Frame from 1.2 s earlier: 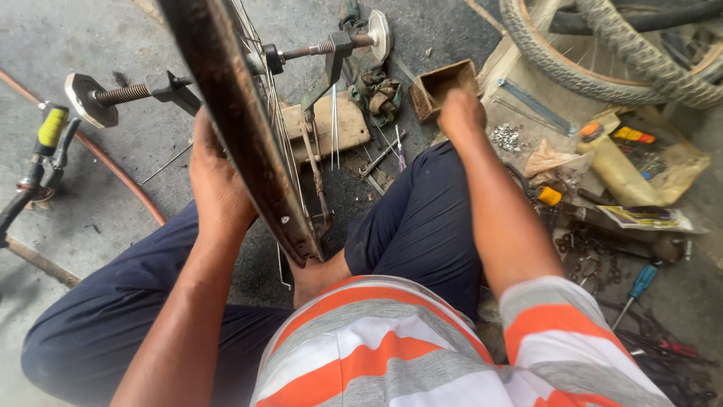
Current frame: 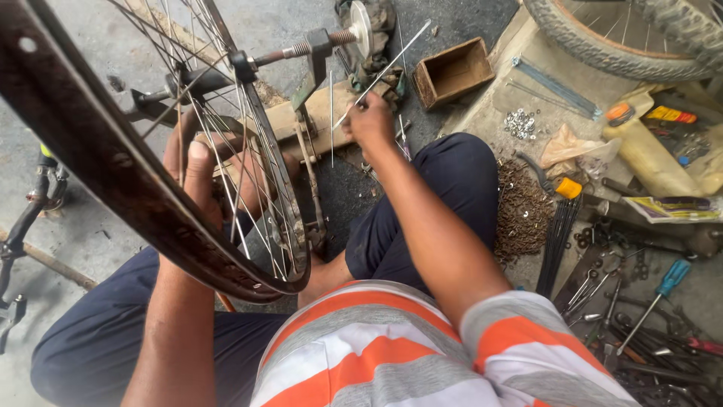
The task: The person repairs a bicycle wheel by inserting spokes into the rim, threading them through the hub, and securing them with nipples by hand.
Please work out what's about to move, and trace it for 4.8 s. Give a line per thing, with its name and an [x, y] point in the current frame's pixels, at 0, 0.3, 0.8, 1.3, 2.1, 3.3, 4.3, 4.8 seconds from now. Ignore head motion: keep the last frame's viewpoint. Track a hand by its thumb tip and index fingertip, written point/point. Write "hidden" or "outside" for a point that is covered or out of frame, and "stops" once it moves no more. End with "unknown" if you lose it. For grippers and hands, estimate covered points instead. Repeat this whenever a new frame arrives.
rusty spoked bicycle wheel: [192, 102] [208, 97] [215, 89] [221, 89] [205, 96] [230, 99] [253, 53] [259, 58]
thin silver spoke: [383, 74] [397, 76] [317, 86] [300, 81] [148, 105] hidden hidden hidden
left hand: [200, 142]/[193, 111] [218, 131]/[206, 105] [251, 141]/[205, 99] [237, 138]/[209, 104] [10, 156]/[27, 158] [265, 221]/[266, 205] [235, 154]/[238, 155] [244, 149]/[251, 153]
right hand: [350, 108]/[350, 106] [359, 95]/[360, 87] [297, 90]/[289, 85] [279, 90]/[278, 88] [288, 99]/[279, 95] [263, 231]/[253, 205] [265, 188]/[260, 177] [268, 181]/[263, 170]

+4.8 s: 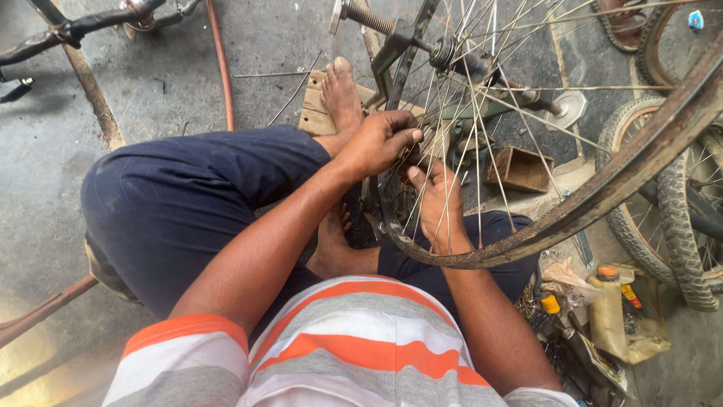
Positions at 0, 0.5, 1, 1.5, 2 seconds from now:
left hand: [420, 134]/[415, 139] [411, 139]/[403, 135] [412, 162]/[415, 144] [397, 177]/[405, 159] [395, 190]/[397, 170]
right hand: [409, 168]/[408, 157] [410, 164]/[415, 146] [413, 151]/[413, 135] [405, 148]/[406, 139] [405, 148]/[406, 140]

